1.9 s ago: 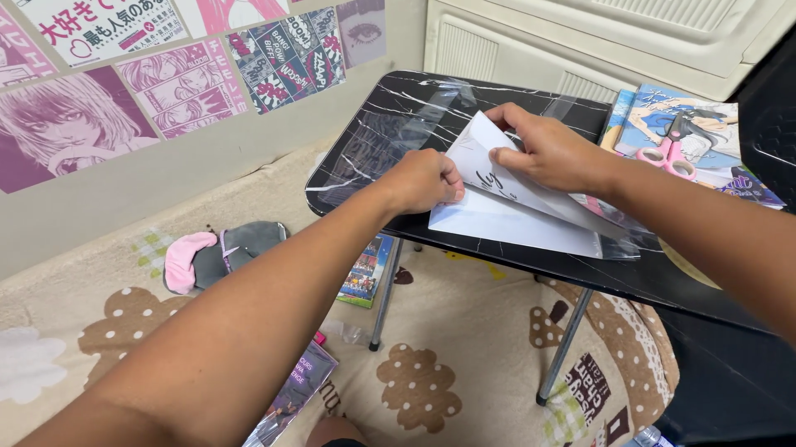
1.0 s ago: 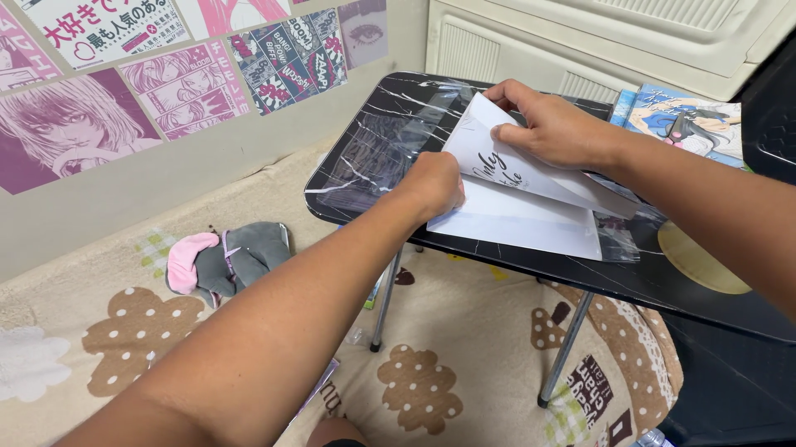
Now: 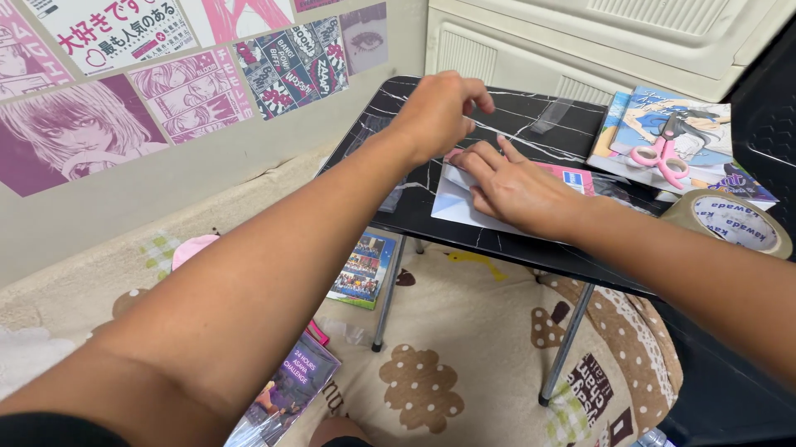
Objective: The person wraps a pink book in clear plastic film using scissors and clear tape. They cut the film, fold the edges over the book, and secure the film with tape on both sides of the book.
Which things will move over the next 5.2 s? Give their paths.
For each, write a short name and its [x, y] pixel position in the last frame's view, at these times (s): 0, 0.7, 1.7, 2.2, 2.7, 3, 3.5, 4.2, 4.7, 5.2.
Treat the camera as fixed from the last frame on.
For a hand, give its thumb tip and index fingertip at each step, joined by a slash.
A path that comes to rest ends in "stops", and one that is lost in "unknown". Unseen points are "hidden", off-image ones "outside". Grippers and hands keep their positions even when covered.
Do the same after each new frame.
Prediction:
pink paperback book: [512, 199] [516, 196] [513, 196] [517, 198] [520, 171] [524, 168] [524, 167] [523, 167] [520, 169] [509, 199]
clear plastic film book cover: [617, 195] [613, 189] [609, 186] [614, 236] [613, 226] [616, 224] [615, 224] [615, 224] [613, 227] [605, 235]
left hand: [466, 127]/[484, 111] [483, 140]/[487, 136] [456, 118]/[444, 118] [451, 187]/[451, 181] [454, 168]/[454, 173] [454, 175]/[446, 187] [452, 174]/[454, 168] [465, 180]/[452, 168] [457, 188]/[441, 170] [424, 157]/[416, 170]
right hand: [475, 194]/[454, 156] [481, 198]/[460, 163] [486, 185]/[469, 139] [497, 186]/[474, 162] [500, 133]/[480, 67] [502, 119]/[480, 62] [503, 116]/[482, 63] [502, 119]/[480, 65] [500, 125]/[481, 70] [481, 194]/[464, 162]

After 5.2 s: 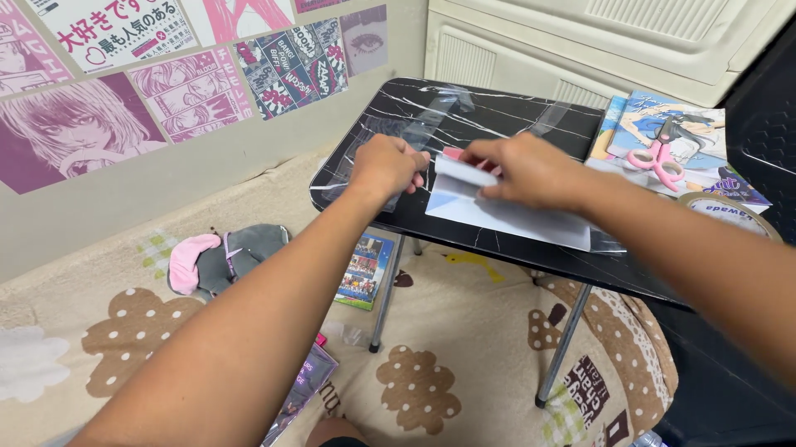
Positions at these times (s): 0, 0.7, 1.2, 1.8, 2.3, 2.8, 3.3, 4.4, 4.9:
pink paperback book: [510, 202] [514, 192] [516, 202] [490, 204] [498, 185] [495, 210] [510, 212] stops
clear plastic film book cover: [606, 240] [621, 213] [620, 228] [551, 281] [503, 258] [403, 229] [417, 221] stops
left hand: [425, 159]/[417, 172] [442, 219]/[459, 203] [429, 173]/[435, 165] [510, 248]/[498, 269] [446, 193]/[455, 197] [418, 165]/[423, 176] [436, 168]/[427, 165] [427, 169]/[426, 167] [406, 162]/[401, 164]
right hand: [482, 196]/[465, 165] [511, 236]/[510, 200] [547, 264]/[541, 233] [537, 248]/[518, 217] [560, 190]/[571, 172] [558, 245]/[616, 201] [452, 173]/[451, 162] [445, 166]/[441, 166] [441, 166]/[439, 167]

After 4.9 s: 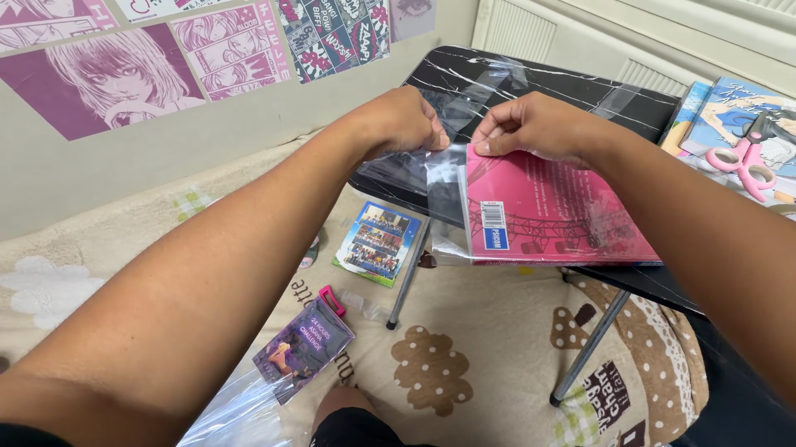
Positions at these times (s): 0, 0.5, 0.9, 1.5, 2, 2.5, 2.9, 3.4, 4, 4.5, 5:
pink paperback book: [556, 207] [564, 206] [563, 200] [565, 196] stops
left hand: [443, 145]/[438, 146] [448, 132]/[434, 145] [451, 152]/[456, 156] [471, 141]/[470, 149] [469, 142]/[468, 148] [466, 144]/[469, 145] [465, 148]/[463, 143] [465, 151]/[466, 147] [468, 149]/[466, 135] [471, 151]/[466, 151] [469, 156]/[468, 156]
right hand: [481, 152]/[479, 153] [474, 146]/[472, 146] [485, 135]/[469, 128] [486, 130]/[476, 133] [485, 130]/[478, 135] [481, 134]/[475, 136] [480, 139]/[477, 139] [481, 136]/[473, 139] [480, 137]/[476, 129] [481, 133]/[477, 133] [482, 138]/[481, 141]

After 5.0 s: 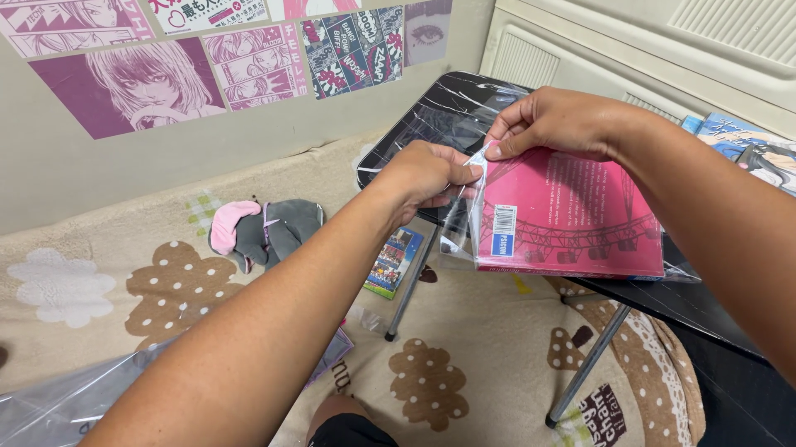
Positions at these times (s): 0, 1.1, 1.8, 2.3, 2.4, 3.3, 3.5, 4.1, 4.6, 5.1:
pink paperback book: [568, 212] [567, 213] [574, 208] [579, 208] [582, 208] [568, 216] [564, 221] [564, 221] [565, 230] [566, 228]
clear plastic film book cover: [460, 217] [459, 220] [464, 226] [484, 217] [487, 206] [476, 215] [471, 227] stops
left hand: [479, 172]/[478, 173] [475, 170]/[475, 171] [492, 172]/[500, 174] [494, 191]/[488, 199] [500, 214]/[487, 217] [486, 228]/[478, 225] [470, 193]/[467, 198] [483, 161]/[477, 166] [472, 179]/[470, 178] [462, 179]/[452, 178]
right hand: [492, 156]/[491, 159] [492, 156]/[493, 165] [506, 150]/[504, 151] [513, 146]/[506, 134] [514, 145]/[507, 134] [495, 186]/[498, 182] [496, 193]/[488, 190] [493, 191]/[489, 191] [496, 203]/[487, 168] [481, 178]/[484, 180]

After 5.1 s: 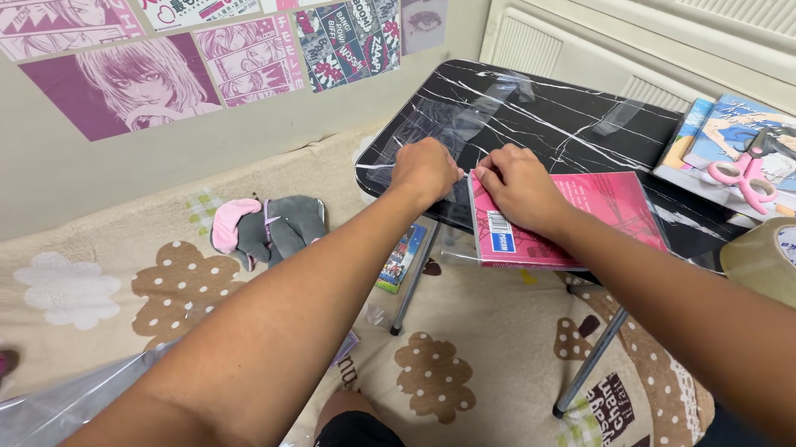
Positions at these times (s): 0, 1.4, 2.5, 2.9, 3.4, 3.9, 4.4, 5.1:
left hand: [460, 173]/[450, 172] [443, 179]/[440, 170] [456, 197]/[466, 188] [453, 200]/[465, 190] [463, 192]/[458, 199] [453, 205]/[450, 204] [434, 228]/[436, 217] [455, 193]/[447, 187]
right hand: [478, 171]/[482, 173] [487, 150]/[472, 182] [488, 153]/[472, 179] [483, 155]/[471, 181] [478, 154]/[471, 181] [477, 156]/[469, 182] [476, 157]/[468, 183] [489, 151]/[478, 180]

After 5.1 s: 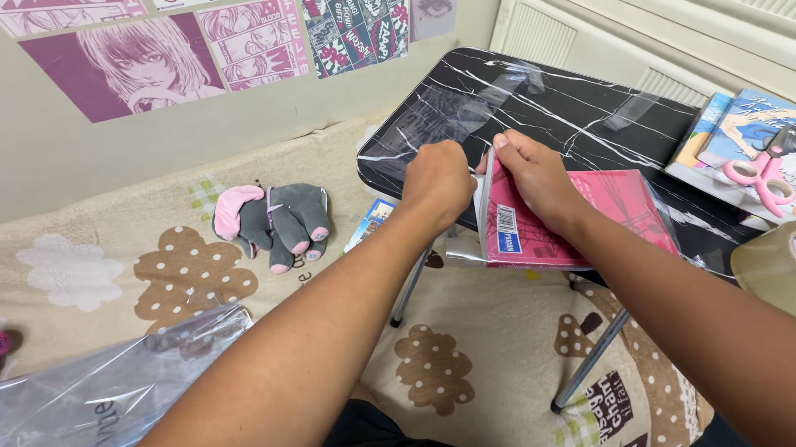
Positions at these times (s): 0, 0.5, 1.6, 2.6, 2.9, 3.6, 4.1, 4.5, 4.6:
pink paperback book: [575, 216] [576, 217] [578, 206] [605, 194] [607, 199] [586, 202] [579, 212] stops
left hand: [462, 181]/[454, 174] [464, 183]/[454, 176] [480, 191]/[472, 178] [495, 221]/[489, 197] [500, 222]/[494, 197] [491, 227]/[497, 201] [453, 191]/[482, 164] [483, 221]/[476, 194] [489, 236]/[479, 196]
right hand: [499, 139]/[487, 169] [507, 132]/[501, 162] [534, 112]/[521, 142] [557, 117]/[557, 137] [546, 127]/[546, 146] [535, 117]/[535, 139] [506, 128]/[516, 159] [523, 122]/[517, 153] [533, 117]/[522, 146]

